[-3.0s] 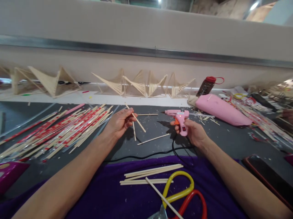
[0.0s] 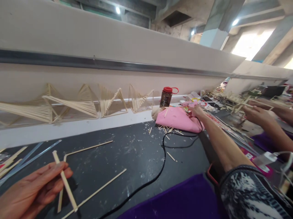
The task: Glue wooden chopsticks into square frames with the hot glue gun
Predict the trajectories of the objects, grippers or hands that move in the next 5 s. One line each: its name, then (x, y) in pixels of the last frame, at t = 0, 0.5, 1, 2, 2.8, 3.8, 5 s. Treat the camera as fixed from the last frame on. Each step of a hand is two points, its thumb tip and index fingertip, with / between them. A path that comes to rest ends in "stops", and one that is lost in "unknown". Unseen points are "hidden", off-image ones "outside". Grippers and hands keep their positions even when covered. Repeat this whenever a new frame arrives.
pink hot glue gun: hidden (189, 124) (183, 129) (179, 136) stops
wooden chopstick: hidden (65, 191) (68, 196) (67, 212) (126, 161) (126, 158) (126, 155)
L-shaped pair of glued chopsticks: (61, 193) (61, 193) (61, 193) (61, 193) (75, 192) (81, 195) (80, 198)

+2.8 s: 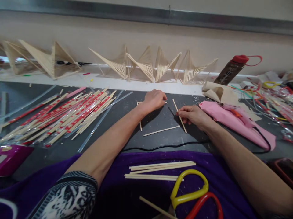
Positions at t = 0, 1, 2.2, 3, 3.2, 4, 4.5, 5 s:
wooden chopstick: (179, 116) (177, 115) (176, 113) (175, 114) stops
L-shaped pair of glued chopsticks: (140, 123) (142, 127) stops
right hand: (178, 114)/(178, 116) (176, 113)/(175, 113) (176, 111)/(173, 112) (175, 111)/(172, 112) stops

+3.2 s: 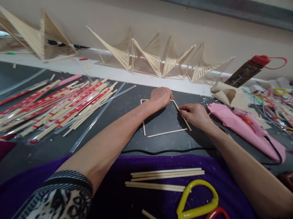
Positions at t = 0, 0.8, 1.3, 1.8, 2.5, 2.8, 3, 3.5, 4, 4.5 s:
wooden chopstick: (167, 133) (167, 133) (167, 133) (167, 133) (184, 129) (185, 130) stops
L-shaped pair of glued chopsticks: (144, 127) (146, 127) (146, 127) (145, 127) (145, 114) stops
left hand: (170, 99)/(169, 100) (169, 99)/(169, 100) (169, 100)/(170, 100) (169, 100)/(170, 101) (183, 133)/(178, 130) (182, 130)/(178, 131) stops

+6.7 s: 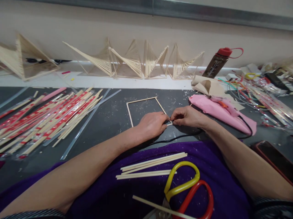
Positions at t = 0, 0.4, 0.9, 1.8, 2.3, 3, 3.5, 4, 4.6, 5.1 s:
wooden chopstick: (168, 125) (168, 125) (167, 125) (153, 130) (152, 130) (153, 131) (153, 131) (153, 136) (153, 136) (150, 128)
L-shaped pair of glued chopsticks: (130, 115) (130, 115) (130, 115) (131, 123) (132, 124) (134, 124) (135, 125) (135, 125) (134, 124) (132, 122)
left hand: (166, 126)/(168, 122) (166, 126)/(168, 122) (167, 126)/(169, 123) (154, 98)/(157, 97) (154, 98)/(157, 97) (155, 98)/(156, 98) (155, 98)/(156, 98) (155, 98)/(156, 98) (152, 97)/(153, 95) (152, 98)/(154, 98)
right hand: (175, 123)/(172, 122) (175, 124)/(172, 123) (174, 123)/(171, 125) (173, 123)/(171, 125) (173, 123)/(171, 125) (173, 123)/(171, 125) (173, 123)/(170, 125) (173, 123)/(169, 125) (171, 126)/(164, 124) (170, 125)/(167, 125)

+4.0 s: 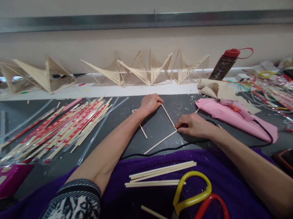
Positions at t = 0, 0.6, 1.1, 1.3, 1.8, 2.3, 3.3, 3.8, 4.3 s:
wooden chopstick: (160, 142) (160, 142) (157, 135) stops
L-shaped pair of glued chopsticks: (143, 130) (142, 129) (140, 128) (140, 127) (140, 126) (137, 124) (137, 127) stops
left hand: (161, 104)/(162, 103) (158, 103)/(160, 100) (158, 104)/(160, 104) (157, 104)/(159, 104) (156, 101)/(158, 100) (140, 125)/(144, 122) (127, 126)/(132, 123) (131, 125)/(135, 123) (130, 125)/(134, 122)
right hand: (180, 129)/(176, 131) (179, 133)/(172, 130) (178, 131)/(174, 131) (177, 131)/(174, 132) (175, 129)/(174, 129) (173, 126)/(173, 127) (172, 126)/(174, 128) (175, 128)/(176, 126) (174, 127)/(176, 127)

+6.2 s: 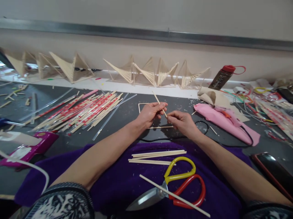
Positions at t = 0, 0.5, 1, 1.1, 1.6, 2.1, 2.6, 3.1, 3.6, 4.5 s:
wooden chopstick: (161, 107) (159, 104) (166, 122) (165, 123) (165, 116) (151, 103) (158, 103) (154, 101) (154, 100) (155, 104)
left hand: (166, 106)/(168, 106) (163, 102)/(166, 103) (176, 123)/(175, 129) (175, 123)/(173, 129) (170, 119)/(166, 125) (158, 99)/(160, 104) (164, 100)/(167, 106) (160, 94)/(163, 99) (159, 93)/(162, 98) (162, 98)/(164, 104)
right hand: (168, 119)/(167, 121) (173, 119)/(176, 124) (182, 109)/(176, 108) (181, 110)/(176, 111) (179, 110)/(178, 112) (186, 105)/(184, 109) (168, 126)/(164, 108) (187, 104)/(186, 104) (205, 95)/(204, 96) (173, 124)/(174, 126)

